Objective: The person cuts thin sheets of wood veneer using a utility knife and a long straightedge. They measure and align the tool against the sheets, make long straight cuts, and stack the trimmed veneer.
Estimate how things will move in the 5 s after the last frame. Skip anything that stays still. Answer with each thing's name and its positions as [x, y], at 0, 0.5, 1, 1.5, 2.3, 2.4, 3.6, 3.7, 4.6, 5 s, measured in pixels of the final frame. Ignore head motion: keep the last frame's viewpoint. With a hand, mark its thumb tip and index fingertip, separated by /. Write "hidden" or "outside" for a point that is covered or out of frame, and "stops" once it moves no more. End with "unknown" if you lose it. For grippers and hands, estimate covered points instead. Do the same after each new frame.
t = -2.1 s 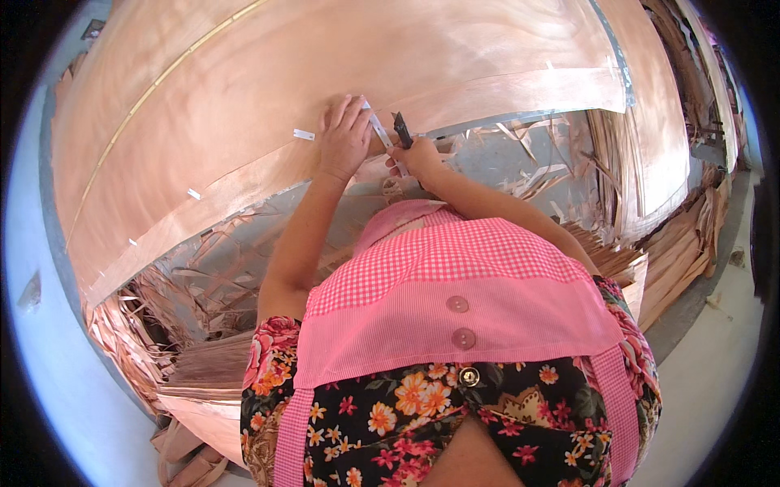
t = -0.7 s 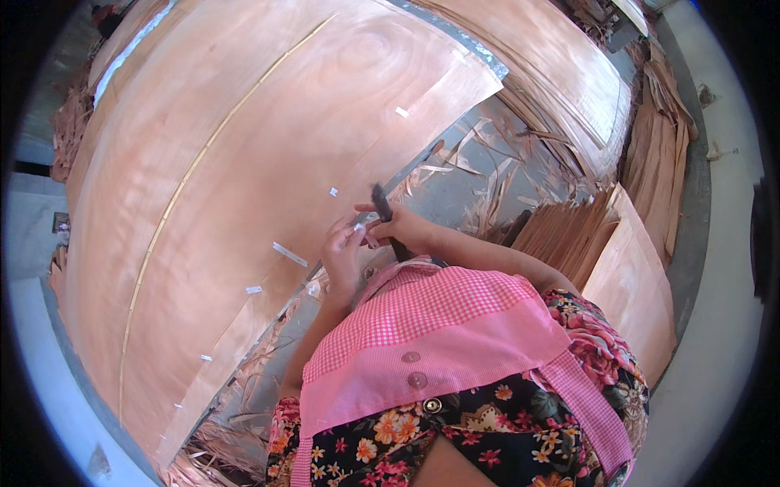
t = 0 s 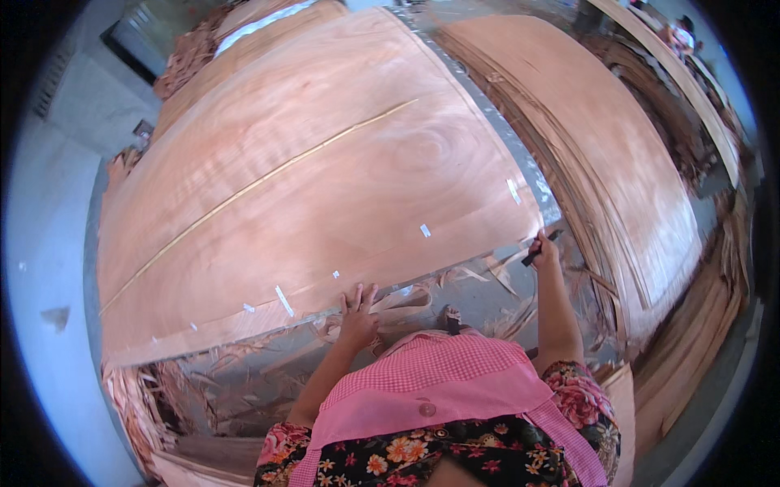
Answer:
black utility knife: [540, 248] [580, 217] [475, 198] [448, 189] [342, 270] [328, 279] [162, 292] [167, 293] [161, 353] [149, 343]
long bamboo stick: [250, 186] [250, 186] [250, 186] [250, 186] [250, 186] [250, 186] [250, 186] [250, 186] [250, 186] [143, 282]
white tape strip: [190, 379] [267, 363] [387, 324] [369, 335] [340, 354] [335, 358] [193, 417] [182, 413] [139, 325] hidden
left hand: [373, 322]/[371, 319] [440, 250]/[438, 255] [419, 330]/[415, 326] [401, 369]/[393, 362] [342, 364]/[338, 362] [338, 362]/[334, 361] [191, 417]/[188, 416] [181, 412]/[178, 410] [138, 326]/[140, 319] [138, 315]/[140, 307]
right hand: [534, 231]/[533, 233] [580, 214]/[584, 216] [473, 208]/[468, 191] [451, 185]/[446, 178] [343, 274]/[330, 272] [333, 280]/[319, 278] [164, 290]/[156, 284] [169, 291]/[160, 285] [165, 352]/[156, 338] [142, 336]/[153, 331]

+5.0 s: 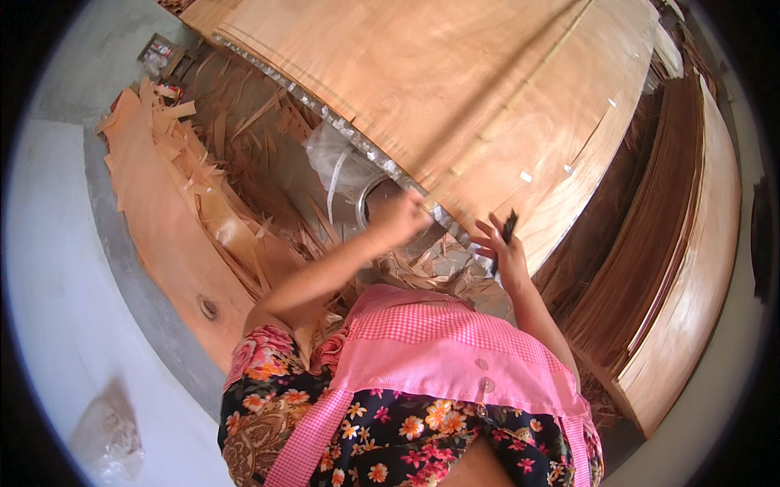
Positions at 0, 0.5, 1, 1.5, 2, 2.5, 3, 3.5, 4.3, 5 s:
black utility knife: [505, 237] [523, 238] [493, 220] [418, 196] [491, 99] [428, 118] [468, 262] [464, 226] [491, 251] [493, 277]
long bamboo stick: [512, 97] [581, 107] [530, 69] [475, 40] [405, 67] [309, 121] [287, 105] [235, 71] hidden hidden
white tape strip: hidden hidden hidden hidden hidden hidden hidden hidden [510, 241] [514, 276]
wide taped veneer sheet: [469, 79] [460, 64] [471, 46] [493, 57] [510, 46] [500, 63] [468, 75] [472, 52] [490, 62] [514, 85]
left hand: [426, 217]/[417, 203] [383, 119]/[380, 126] [436, 214]/[439, 218] [260, 75]/[260, 76] [394, 152]/[400, 142] [308, 129]/[295, 123] [298, 71]/[282, 60] [261, 28]/[255, 45] [269, 101]/[271, 93] [305, 83]/[309, 78]
right hand: [497, 227]/[490, 216] [505, 225]/[506, 222] [474, 212]/[475, 207] [413, 208]/[423, 214] [474, 105]/[476, 106] [416, 125]/[417, 129] [457, 258]/[453, 256] [454, 221]/[456, 222] [505, 232]/[505, 233] [507, 265]/[509, 267]

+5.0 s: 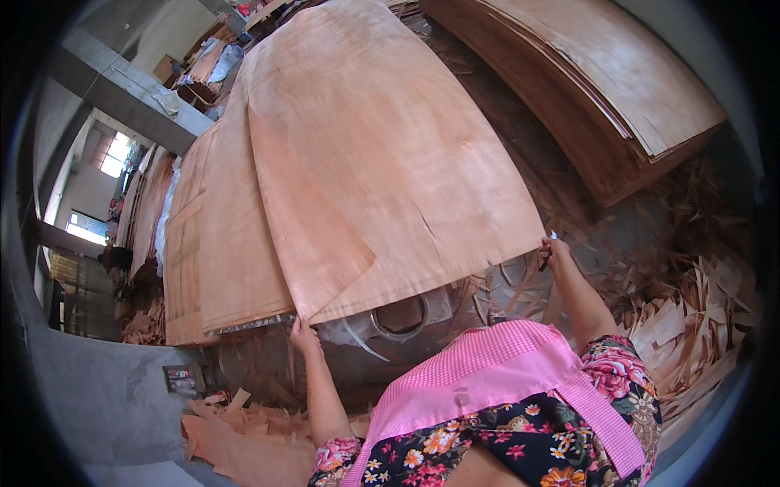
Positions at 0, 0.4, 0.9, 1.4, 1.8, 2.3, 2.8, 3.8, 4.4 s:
black utility knife: [546, 257] [539, 268] [584, 247] [524, 197] [439, 243] [459, 207] [457, 109] [364, 67] [367, 67]
white tape strip: [553, 236] [539, 249] [565, 241] [520, 211] [436, 255] [468, 223] [446, 114] [345, 77] [352, 78]
wide taped veneer sheet: [390, 170] [378, 170] [407, 191] stops
left hand: [305, 319]/[303, 313] [310, 334]/[293, 336] [376, 301]/[353, 291] [408, 264]/[392, 262] [435, 271]/[418, 263] [448, 270]/[431, 267] [435, 109]/[434, 108] [329, 81]/[327, 84] [360, 79]/[352, 78]
right hand: [541, 239]/[544, 238] [530, 252]/[533, 252] [571, 247]/[567, 247] [526, 211]/[525, 212] [434, 260]/[440, 260] [465, 221]/[464, 226] [443, 109]/[436, 115] [359, 73]/[362, 75] [366, 72]/[368, 75]

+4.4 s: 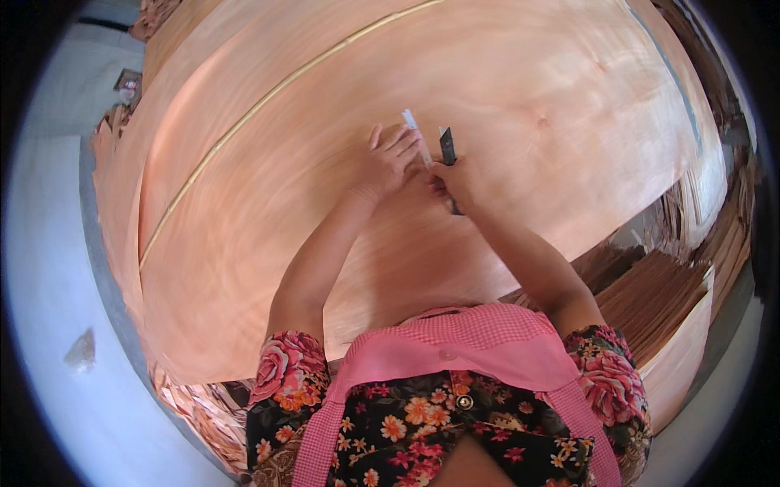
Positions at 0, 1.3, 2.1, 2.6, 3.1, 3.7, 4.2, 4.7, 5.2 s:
black utility knife: [450, 164] [418, 94] [479, 50] [500, 78] [342, 214] [240, 212] [297, 236] [243, 257] [233, 221]
long bamboo stick: [262, 103] [295, 101] [333, 150] [287, 91] [287, 91] [287, 91] [287, 91] [287, 91] [310, 112]
white tape strip: [419, 140] [395, 102] hidden hidden hidden hidden hidden hidden hidden
wide taped veneer sheet: [378, 158] [378, 158] [378, 158] [378, 158] [378, 158] [378, 158] [378, 158] [327, 190] [340, 169]
left hand: [414, 159]/[417, 142] [318, 93]/[301, 88] [336, 186]/[317, 171] [421, 205]/[390, 207] [364, 340]/[360, 338] [322, 390]/[318, 388] [235, 357]/[234, 352] [200, 240]/[205, 231] [202, 236]/[200, 226]
right hand: [432, 168]/[430, 170] [395, 99]/[400, 99] [477, 61]/[483, 55] [500, 82]/[488, 62] [345, 212]/[323, 206] [245, 214]/[236, 199] [298, 241]/[298, 226] [233, 247]/[233, 248] [220, 219]/[227, 219]

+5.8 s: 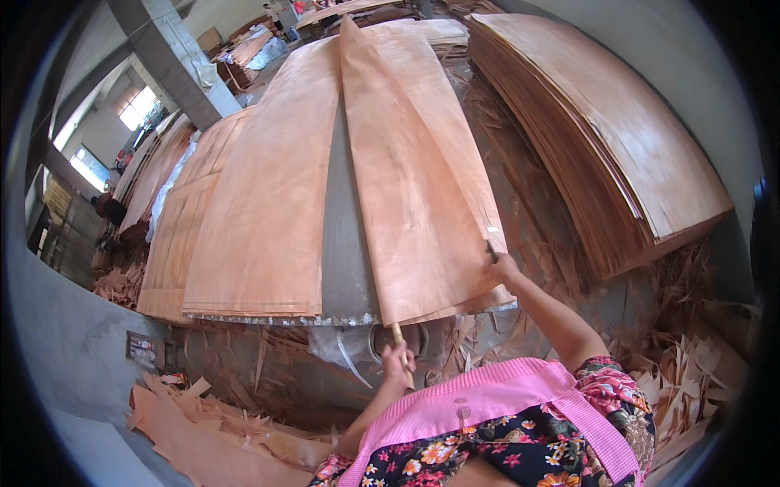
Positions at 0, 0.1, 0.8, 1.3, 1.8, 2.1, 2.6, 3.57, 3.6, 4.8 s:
black utility knife: [494, 256] [479, 264] [459, 257] [637, 232] [679, 218] [695, 204] [713, 211] [688, 233] [690, 233] [684, 219]
long bamboo stick: [399, 337] [388, 344] [525, 307] [625, 262] [677, 250] [698, 229] [715, 235] hidden hidden [673, 252]
wide taped veneer sheet: [420, 189] [420, 188] [435, 157] [536, 161] [591, 132] [624, 132] [645, 138] [629, 148] [629, 148] [638, 177]
left hand: [401, 339]/[402, 346] [378, 325]/[383, 325] [427, 308]/[406, 290] [498, 293]/[481, 278] [516, 222]/[508, 209] [599, 191]/[589, 179] [640, 230]/[637, 221] [613, 255]/[614, 242] [614, 254]/[614, 241] [615, 252]/[614, 233]
right hand: [485, 267]/[485, 266] [475, 275]/[476, 277] [442, 268]/[447, 277] [630, 216]/[636, 229] [680, 203]/[683, 214] [692, 194]/[696, 202] [707, 212]/[708, 214] [686, 232]/[686, 229] [687, 231]/[687, 229] [678, 220]/[680, 216]

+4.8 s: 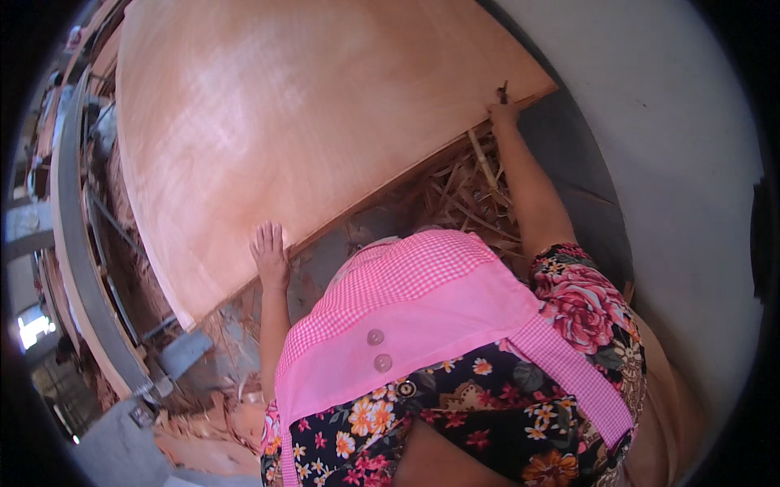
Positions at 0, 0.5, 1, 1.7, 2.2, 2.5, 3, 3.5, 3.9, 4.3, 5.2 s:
black utility knife: [503, 97] [463, 135] [653, 141] [289, 197] [175, 315] [189, 375] [176, 392] [159, 386] [161, 381] [165, 375] [142, 376]
long bamboo stick: [483, 158] [497, 61] outside [147, 144] [109, 303] [130, 357] [133, 369] [124, 380] [124, 380] [124, 380] [126, 373]
wide taped veneer sheet: [305, 110] [115, 398] stops
narrower veneer sheet: [86, 290] [86, 290] [86, 290] [86, 290] [86, 290] [86, 290] [86, 290] [86, 290] [141, 340] [146, 328] [138, 317]
left hand: [289, 246]/[276, 225] [294, 258]/[283, 242] [333, 235]/[319, 219] [320, 349]/[322, 352] [321, 399]/[323, 397] [271, 409]/[270, 405] [177, 409]/[177, 406] [156, 395]/[146, 392] [162, 389]/[155, 382] [161, 404]/[161, 403] [167, 401]/[166, 398]
right hand: [487, 105]/[498, 92] [464, 139]/[471, 122] [651, 137]/[648, 123] [272, 208]/[272, 200] [171, 322]/[173, 321] [190, 382]/[194, 381] [173, 395]/[176, 392] [162, 391]/[159, 384] [160, 383]/[163, 381] [166, 378]/[169, 377] [140, 376]/[140, 371]

